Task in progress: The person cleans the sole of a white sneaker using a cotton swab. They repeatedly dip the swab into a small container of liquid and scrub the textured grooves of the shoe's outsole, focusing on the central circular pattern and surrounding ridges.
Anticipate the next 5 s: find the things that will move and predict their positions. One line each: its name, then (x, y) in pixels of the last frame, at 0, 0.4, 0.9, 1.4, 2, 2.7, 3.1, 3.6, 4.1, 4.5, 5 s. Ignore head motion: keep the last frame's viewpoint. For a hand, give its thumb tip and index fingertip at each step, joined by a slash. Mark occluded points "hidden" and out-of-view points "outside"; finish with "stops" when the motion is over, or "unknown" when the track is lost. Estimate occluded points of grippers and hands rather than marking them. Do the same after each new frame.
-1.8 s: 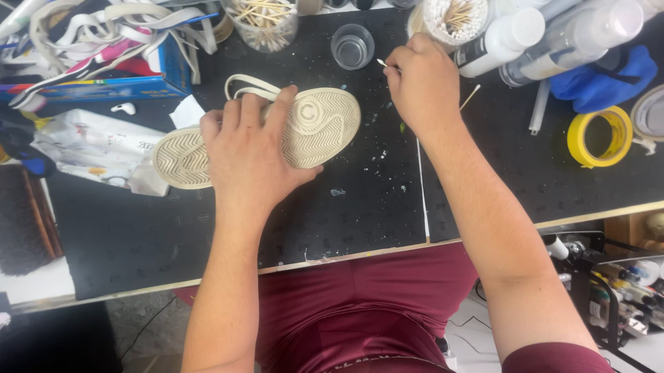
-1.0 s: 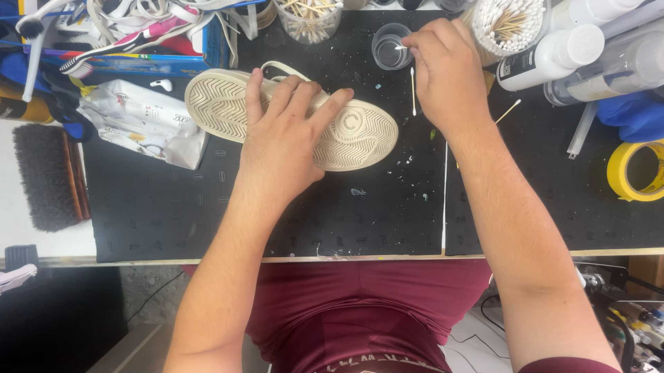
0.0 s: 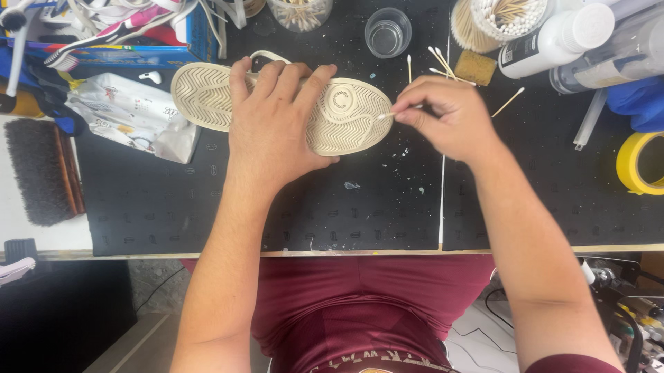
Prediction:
wooden cotton swab: (402, 111) (398, 119) (397, 131) (394, 129) (394, 122) (391, 123) (393, 126) (394, 121) (393, 128) (398, 120) (407, 119)
left hand: (333, 159)/(331, 67) (335, 151)/(331, 68) (333, 151)/(333, 67) (335, 151)/(327, 65) (337, 149)/(333, 68) (336, 153)/(333, 67) (335, 148)/(329, 65) (334, 151)/(330, 67) (333, 153)/(329, 67) (343, 154)/(318, 63) (336, 161)/(321, 73)
right hand: (397, 117)/(397, 110) (397, 124)/(394, 118) (391, 134)/(390, 128) (390, 132)/(387, 126) (391, 122)/(386, 116) (389, 123)/(383, 118) (389, 127)/(383, 122) (391, 122)/(385, 116) (390, 130)/(386, 124) (393, 119)/(392, 114) (400, 119)/(400, 115)

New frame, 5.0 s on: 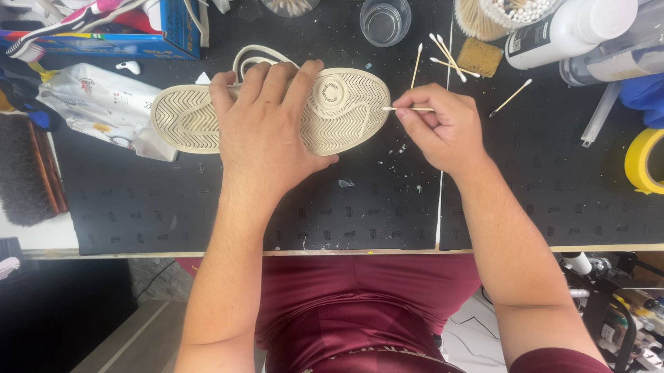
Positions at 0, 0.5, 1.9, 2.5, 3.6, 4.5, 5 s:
wooden cotton swab: (409, 109) (409, 107) (407, 106) (403, 109) (402, 107) (420, 43) (414, 17)
right hand: (401, 109)/(400, 105) (400, 108)/(401, 102) (398, 107)/(395, 101) (397, 113)/(395, 106) (395, 109)/(393, 102) (414, 44)/(418, 45) (405, 18)/(414, 20)

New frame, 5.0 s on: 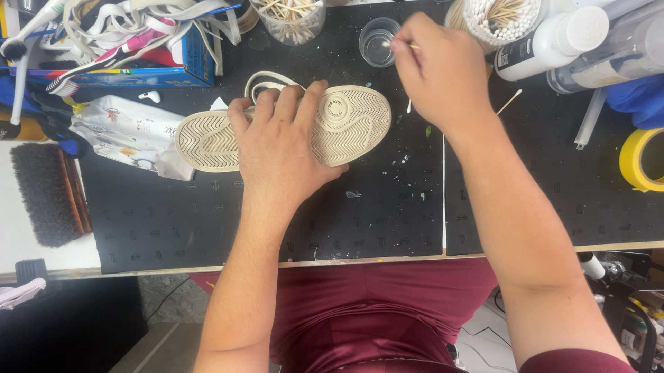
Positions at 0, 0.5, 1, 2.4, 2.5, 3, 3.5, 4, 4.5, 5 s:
wooden cotton swab: (406, 45) (408, 115) (405, 124) (402, 122) (402, 122) (398, 123) (400, 127) (401, 126) (399, 126) (419, 77)
right hand: (397, 46)/(406, 46) (399, 115)/(400, 112) (393, 126)/(391, 122) (390, 127)/(394, 123) (390, 127)/(393, 123) (387, 127)/(389, 123) (391, 134)/(395, 131) (391, 132)/(394, 131) (388, 130)/(392, 126) (414, 75)/(414, 76)

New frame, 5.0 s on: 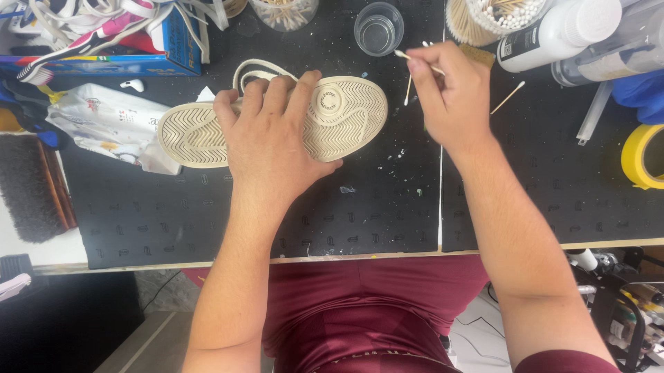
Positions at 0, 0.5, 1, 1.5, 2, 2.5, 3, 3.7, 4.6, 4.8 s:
wooden cotton swab: (419, 62) (392, 25) (402, 107) (398, 115) (399, 115) (395, 113) (400, 116) (398, 116) (401, 121) (402, 115)
right hand: (414, 60)/(413, 61) (388, 29)/(393, 29) (392, 108)/(391, 105) (388, 115)/(391, 114) (386, 115)/(388, 115) (386, 116)/(388, 113) (388, 120)/(391, 117) (386, 121)/(391, 118) (387, 126)/(390, 121) (389, 117)/(392, 115)

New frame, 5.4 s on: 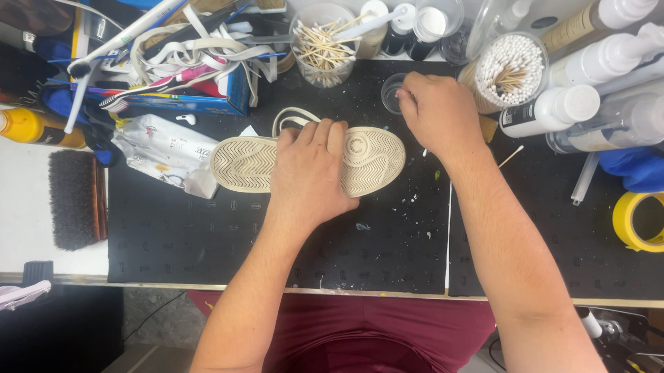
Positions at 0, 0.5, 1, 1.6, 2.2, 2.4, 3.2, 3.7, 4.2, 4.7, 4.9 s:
wooden cotton swab: (409, 94) (422, 156) (414, 164) (413, 166) (411, 163) (417, 168) (413, 168) (413, 170) (423, 146) (442, 150) (446, 151)
right hand: (401, 93)/(411, 93) (412, 155)/(408, 151) (404, 164)/(402, 161) (402, 168)/(402, 165) (402, 165)/(404, 163) (406, 172)/(407, 169) (402, 172)/(403, 170) (402, 175)/(403, 171) (413, 149)/(414, 143) (434, 151)/(432, 143) (439, 145)/(440, 143)

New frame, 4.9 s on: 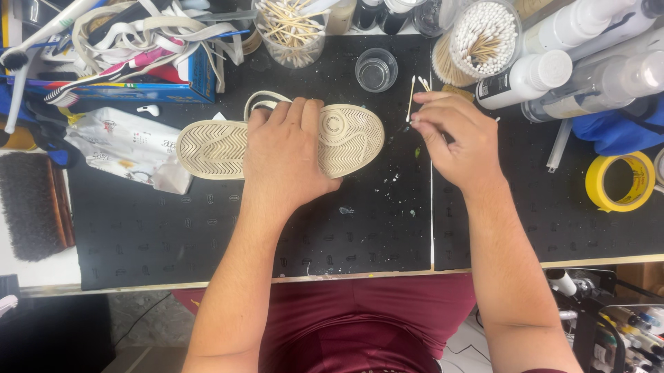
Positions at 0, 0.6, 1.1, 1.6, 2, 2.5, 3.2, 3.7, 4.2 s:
wooden cotton swab: (424, 124) (390, 69) (402, 125) (391, 139) (387, 136) (385, 135) (387, 137) (390, 142) (388, 136)
right hand: (417, 118)/(418, 117) (380, 72)/(387, 69) (409, 122)/(419, 119) (391, 144)/(395, 140) (381, 139)/(379, 130) (379, 140)/(378, 133) (378, 144)/(380, 139) (382, 148)/(382, 143) (381, 143)/(381, 135)

